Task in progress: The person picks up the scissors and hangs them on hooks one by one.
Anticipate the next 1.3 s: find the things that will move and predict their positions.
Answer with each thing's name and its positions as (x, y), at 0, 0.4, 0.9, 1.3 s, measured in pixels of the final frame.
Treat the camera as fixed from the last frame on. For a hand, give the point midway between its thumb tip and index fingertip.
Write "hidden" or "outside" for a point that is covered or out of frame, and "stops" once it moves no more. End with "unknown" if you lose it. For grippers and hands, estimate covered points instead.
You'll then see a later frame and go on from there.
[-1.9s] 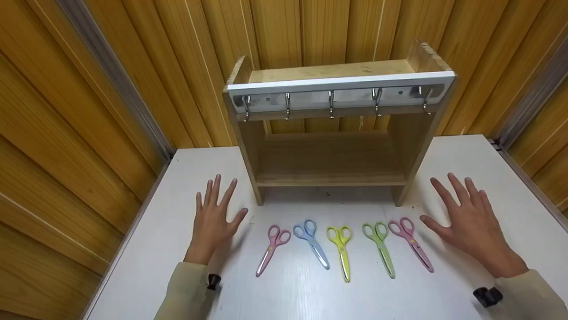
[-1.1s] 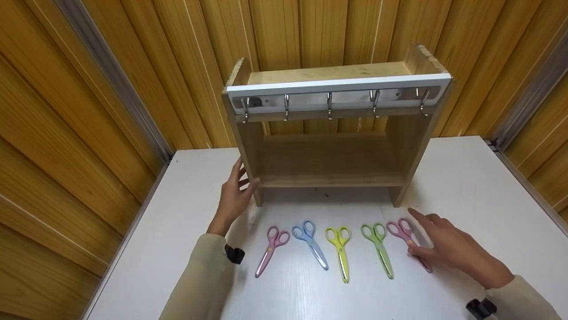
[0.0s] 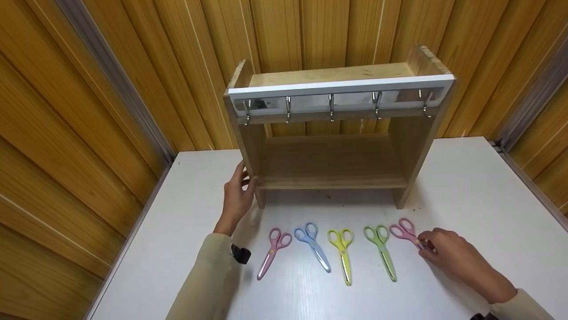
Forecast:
pink scissors: (412, 238) (412, 239) (417, 221) (417, 201)
right hand: (424, 254) (427, 252) (434, 235) (435, 213)

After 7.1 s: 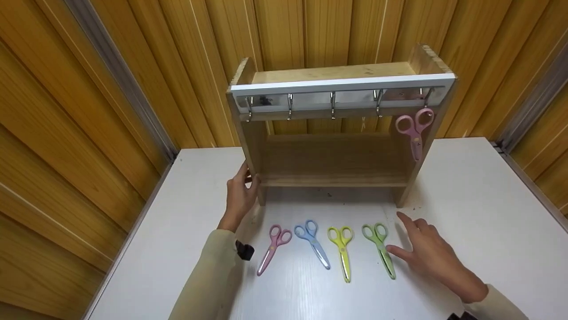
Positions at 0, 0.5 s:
right hand: (397, 234) (388, 248)

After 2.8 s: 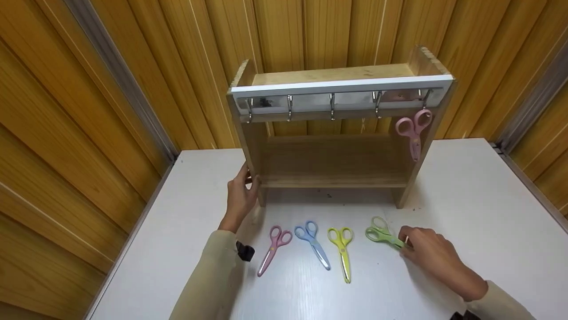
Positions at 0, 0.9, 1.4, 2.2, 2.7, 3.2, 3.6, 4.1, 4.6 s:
green scissors: (388, 238) (392, 208) (392, 176) (377, 139) (372, 135) stops
right hand: (407, 251) (415, 223) (414, 191) (389, 158) (379, 154) stops

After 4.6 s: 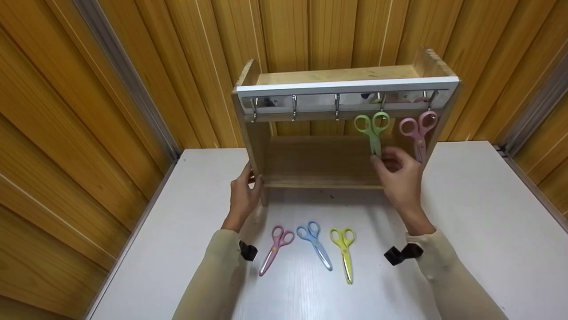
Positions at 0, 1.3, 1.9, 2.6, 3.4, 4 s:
right hand: (380, 158) (360, 221) (345, 252) (367, 257) (372, 258) (372, 260)

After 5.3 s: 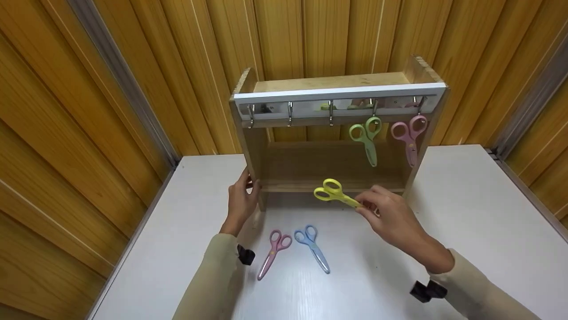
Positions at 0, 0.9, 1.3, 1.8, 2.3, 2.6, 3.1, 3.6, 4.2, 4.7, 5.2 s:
yellow scissors: (340, 196) (326, 152) (323, 143) (325, 143) stops
right hand: (360, 213) (335, 174) (329, 166) (329, 164) (331, 164) (332, 164) (334, 166) (335, 166) (335, 168) (336, 169) (334, 185)

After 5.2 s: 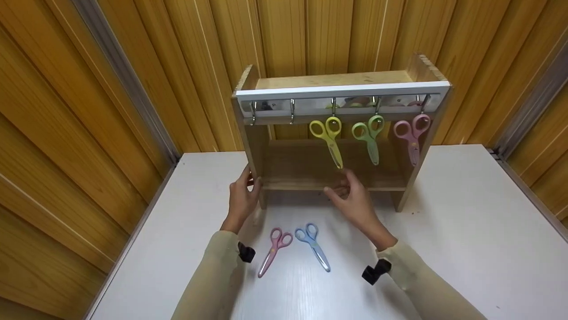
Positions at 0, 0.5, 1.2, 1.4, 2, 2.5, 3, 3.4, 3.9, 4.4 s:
light blue scissors: (312, 244) (312, 244) (313, 244) (314, 243) (314, 241) (313, 240) (315, 235) (311, 221) (300, 187) (292, 160)
right hand: (335, 183) (322, 220) (324, 257) (326, 258) (330, 257) (330, 255) (337, 245) (333, 231) (322, 202) (311, 179)

